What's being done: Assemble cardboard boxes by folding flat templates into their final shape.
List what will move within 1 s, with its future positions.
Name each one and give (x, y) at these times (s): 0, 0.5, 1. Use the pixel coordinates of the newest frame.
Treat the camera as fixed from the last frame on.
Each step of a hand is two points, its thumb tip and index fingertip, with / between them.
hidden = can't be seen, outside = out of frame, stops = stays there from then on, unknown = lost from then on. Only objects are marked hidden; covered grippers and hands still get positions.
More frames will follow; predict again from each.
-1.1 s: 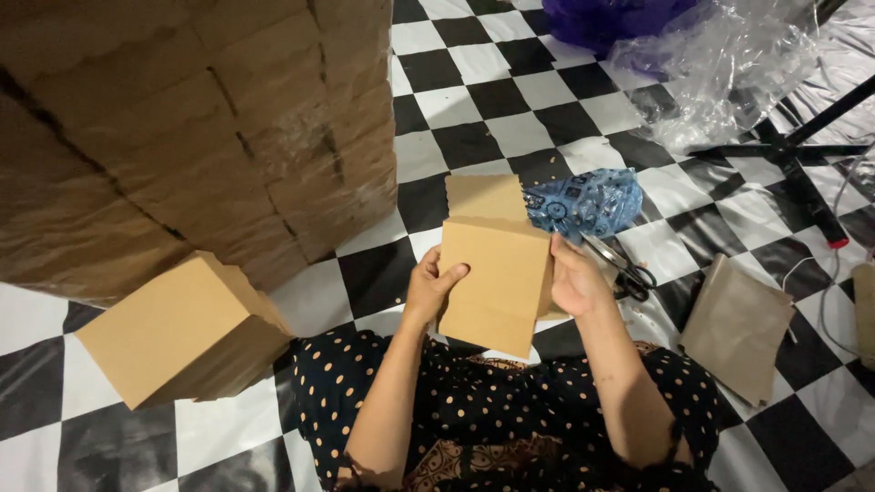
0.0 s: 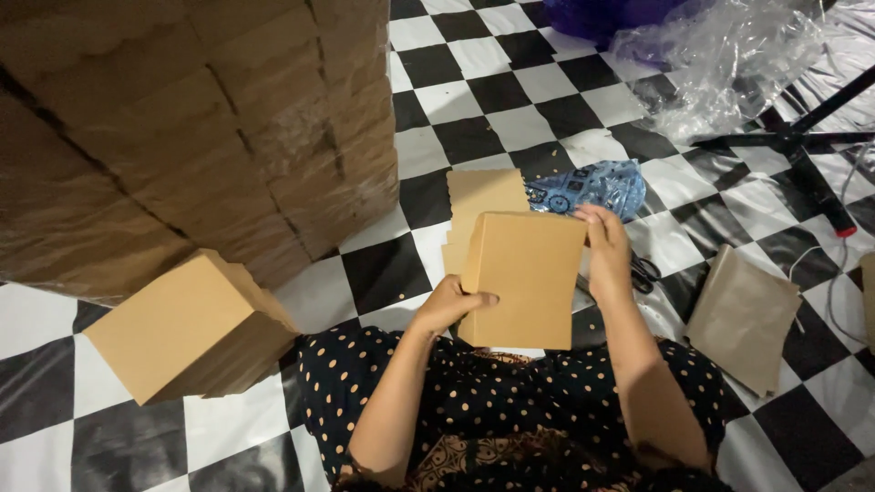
stack of flat tan cardboard templates: (524, 280) (483, 242) (471, 251)
left hand: (497, 302)/(495, 290) (502, 286)/(489, 262) (511, 304)/(492, 278)
right hand: (588, 215)/(584, 208) (542, 284)/(556, 251) (536, 283)/(526, 274)

